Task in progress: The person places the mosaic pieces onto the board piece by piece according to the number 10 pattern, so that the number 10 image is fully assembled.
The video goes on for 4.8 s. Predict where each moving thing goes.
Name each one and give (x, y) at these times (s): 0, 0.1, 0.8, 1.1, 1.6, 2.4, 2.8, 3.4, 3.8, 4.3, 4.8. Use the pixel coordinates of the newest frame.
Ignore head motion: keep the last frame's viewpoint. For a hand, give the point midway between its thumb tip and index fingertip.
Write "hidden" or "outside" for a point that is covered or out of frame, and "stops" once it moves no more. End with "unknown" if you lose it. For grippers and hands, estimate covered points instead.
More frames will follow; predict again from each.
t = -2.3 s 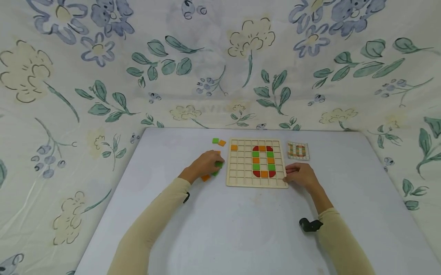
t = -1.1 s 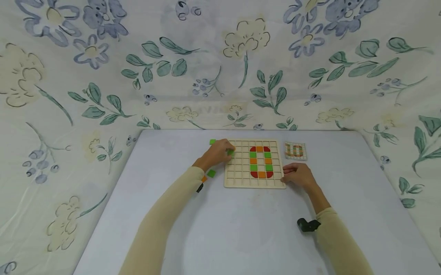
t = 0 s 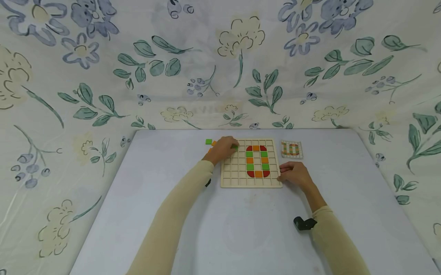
orange square tile: hidden hidden hidden (210, 158) (211, 158) (211, 158) (211, 158) (230, 154) (234, 155) stops
left hand: (227, 148) (226, 148) (214, 145) (196, 153) (200, 159) (202, 159) (203, 161) (220, 155) (224, 155) (224, 155) (216, 150)

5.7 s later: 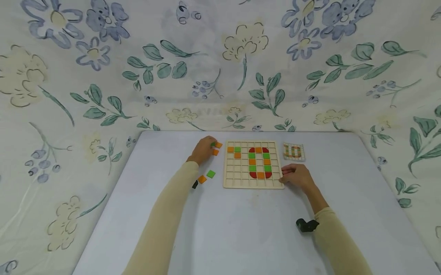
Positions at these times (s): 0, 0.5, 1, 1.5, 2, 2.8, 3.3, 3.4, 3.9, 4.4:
green square tile: (213, 144) (212, 145) (212, 148) (231, 159) (237, 162) stops
left hand: (204, 145) (203, 146) (204, 148) (222, 159) (229, 161) (227, 161) (207, 151) stops

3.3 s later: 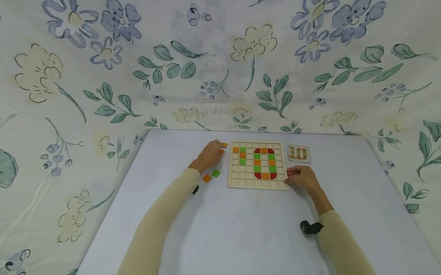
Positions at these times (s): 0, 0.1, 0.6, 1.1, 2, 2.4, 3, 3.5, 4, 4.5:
orange square tile: (221, 152) (221, 152) (220, 152) (220, 152) (240, 166) stops
left hand: (212, 151) (211, 151) (212, 152) (212, 152) (230, 165) (232, 167) (233, 169) (217, 163) (200, 177) (199, 174)

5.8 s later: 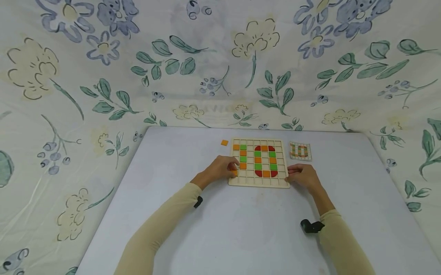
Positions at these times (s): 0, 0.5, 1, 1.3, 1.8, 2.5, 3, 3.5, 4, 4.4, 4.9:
green square tile: (216, 171) (216, 171) (216, 171) (216, 171) (216, 170) (220, 167) (231, 170) (238, 170) (242, 172) stops
left hand: (226, 170) (227, 170) (224, 167) (212, 165) (208, 170) (212, 168) (223, 169) (229, 171) (233, 172) stops

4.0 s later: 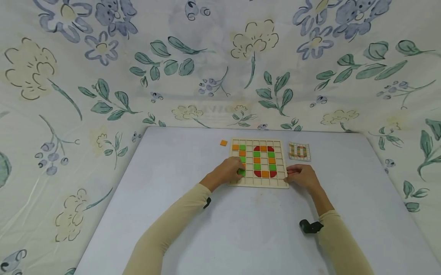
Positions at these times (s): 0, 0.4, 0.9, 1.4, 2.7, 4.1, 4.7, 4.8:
orange square tile: (223, 143) (223, 143) (223, 143) (223, 143) (225, 143) (223, 145) (236, 153) (239, 158)
left hand: (232, 173) (233, 173) (231, 174) (233, 172) (218, 144) (214, 145) (227, 153) (230, 158)

